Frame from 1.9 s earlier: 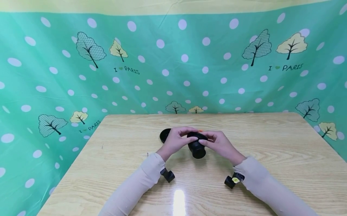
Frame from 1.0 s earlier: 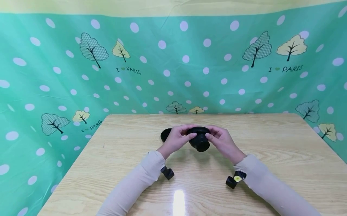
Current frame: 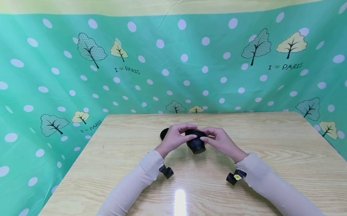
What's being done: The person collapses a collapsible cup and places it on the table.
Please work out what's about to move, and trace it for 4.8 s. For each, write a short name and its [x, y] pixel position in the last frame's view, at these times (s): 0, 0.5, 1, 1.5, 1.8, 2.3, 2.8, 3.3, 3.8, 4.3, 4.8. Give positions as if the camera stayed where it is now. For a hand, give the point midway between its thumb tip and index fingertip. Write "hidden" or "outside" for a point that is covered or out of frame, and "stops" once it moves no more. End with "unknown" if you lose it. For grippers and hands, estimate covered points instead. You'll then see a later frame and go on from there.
black collapsible cup: [196, 141] [199, 135] [198, 135] [197, 139] [196, 138] stops
right hand: [197, 136] [203, 131] [203, 131] [196, 135] [197, 134] [200, 131] [201, 131] [200, 130] [199, 131] stops

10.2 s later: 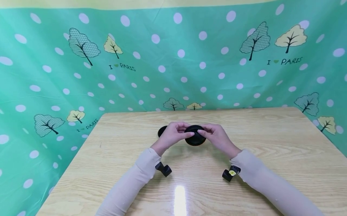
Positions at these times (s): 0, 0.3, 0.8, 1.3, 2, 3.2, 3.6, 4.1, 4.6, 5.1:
black collapsible cup: [195, 135] [195, 135] [196, 127] [197, 127] [196, 128] [199, 129] [199, 129] [200, 130] [214, 131] [223, 134]
left hand: [192, 132] [192, 132] [191, 125] [191, 125] [191, 126] [192, 128] [194, 128] [196, 129] [186, 132] [169, 132]
right hand: [195, 129] [194, 129] [201, 123] [201, 122] [200, 124] [202, 123] [202, 127] [201, 131] [213, 131] [223, 135]

